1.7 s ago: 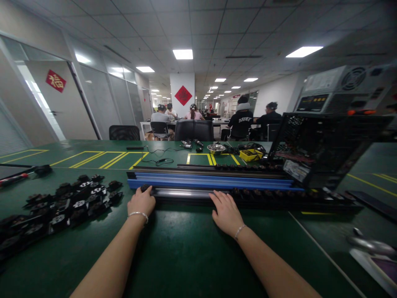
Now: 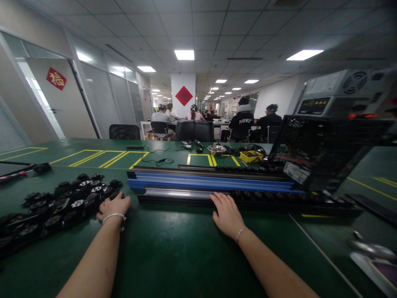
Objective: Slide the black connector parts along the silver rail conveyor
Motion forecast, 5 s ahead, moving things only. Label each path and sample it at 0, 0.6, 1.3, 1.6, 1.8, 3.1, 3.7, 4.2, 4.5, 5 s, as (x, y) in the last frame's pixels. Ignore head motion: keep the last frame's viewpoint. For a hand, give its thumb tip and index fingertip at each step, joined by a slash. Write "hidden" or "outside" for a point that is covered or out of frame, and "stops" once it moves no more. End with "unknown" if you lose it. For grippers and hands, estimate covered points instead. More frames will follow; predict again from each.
black finned connector part: hidden hidden (228, 197) (228, 197) (228, 197) (227, 196) (224, 195) (222, 195) (221, 195) (219, 194)
left hand: (126, 195)/(122, 194) (131, 190)/(126, 187) (180, 203)/(182, 192) (180, 204)/(182, 194) stops
right hand: (217, 211)/(211, 196) (218, 211)/(212, 196) (228, 199)/(236, 187) (227, 199)/(233, 187) (227, 200)/(232, 187) (226, 205)/(234, 189) (225, 204)/(229, 189) (224, 205)/(227, 194) (223, 205)/(226, 194) (223, 205)/(224, 194)

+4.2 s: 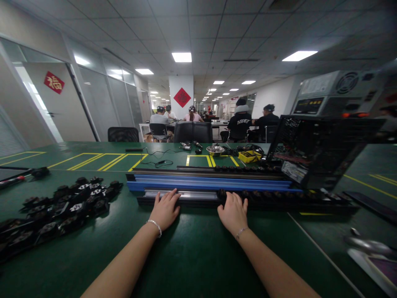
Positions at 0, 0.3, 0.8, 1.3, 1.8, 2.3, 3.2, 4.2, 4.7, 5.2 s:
black finned connector part: (221, 195) (220, 195) (218, 195) (216, 195) (214, 194) (212, 194) (208, 194) (205, 193) stops
right hand: (224, 205)/(226, 194) (223, 205)/(225, 194) (222, 205)/(223, 194) (220, 206)/(220, 196) (220, 207)/(217, 198) (218, 208)/(215, 198) (216, 211)/(212, 198) (214, 213)/(209, 198) stops

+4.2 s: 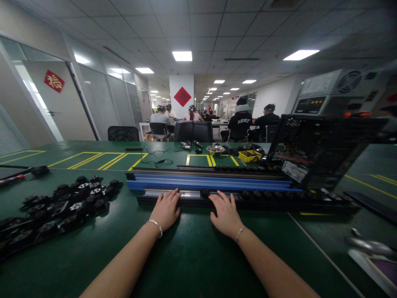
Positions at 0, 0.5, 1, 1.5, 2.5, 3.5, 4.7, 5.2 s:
black finned connector part: (205, 193) (204, 193) (202, 193) (201, 193) (198, 193) (194, 192) (188, 191) (185, 191)
left hand: (178, 208)/(182, 195) (184, 212)/(193, 198) (187, 216)/(200, 198) (194, 218)/(202, 196) (198, 214)/(204, 191) (197, 209)/(201, 193) (193, 207)/(194, 191) (190, 207)/(190, 191)

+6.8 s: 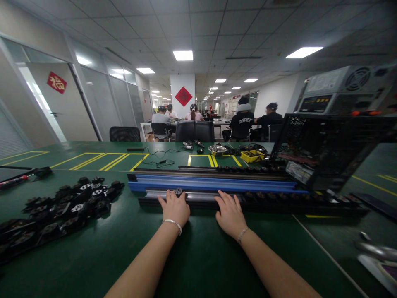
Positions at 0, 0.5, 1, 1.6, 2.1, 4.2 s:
black finned connector part: (179, 192) (176, 192) (174, 192) (168, 192) (165, 192) (146, 191)
left hand: (184, 204)/(184, 193) (181, 203)/(182, 193) (179, 203)/(179, 193) (177, 204)/(173, 191) (177, 204)/(171, 191) (154, 199)/(157, 197)

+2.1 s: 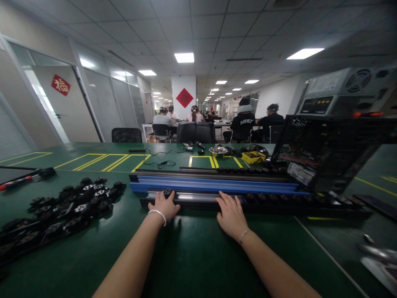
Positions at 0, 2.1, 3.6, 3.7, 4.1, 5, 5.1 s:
black finned connector part: (167, 193) (148, 192) hidden (107, 204) (103, 204) hidden hidden
left hand: (178, 205)/(173, 192) (156, 200)/(158, 197) unknown
right hand: (222, 212)/(215, 200) (222, 212)/(215, 200) (222, 212)/(216, 200) (223, 212)/(216, 200) (223, 213)/(217, 200) (233, 202)/(233, 191) (234, 202)/(236, 190)

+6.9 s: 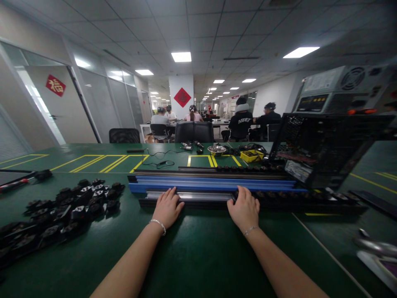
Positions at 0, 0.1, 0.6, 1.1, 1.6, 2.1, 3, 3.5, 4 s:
black finned connector part: (236, 195) (235, 195) (235, 195) (234, 194) (232, 195) (230, 194) (226, 196) stops
right hand: (234, 199)/(239, 187) (234, 199)/(238, 187) (234, 200)/(237, 187) (233, 200)/(235, 187) (233, 200)/(233, 188) (232, 200)/(232, 188) (230, 201)/(229, 190) (230, 202)/(227, 192) (230, 202)/(226, 194)

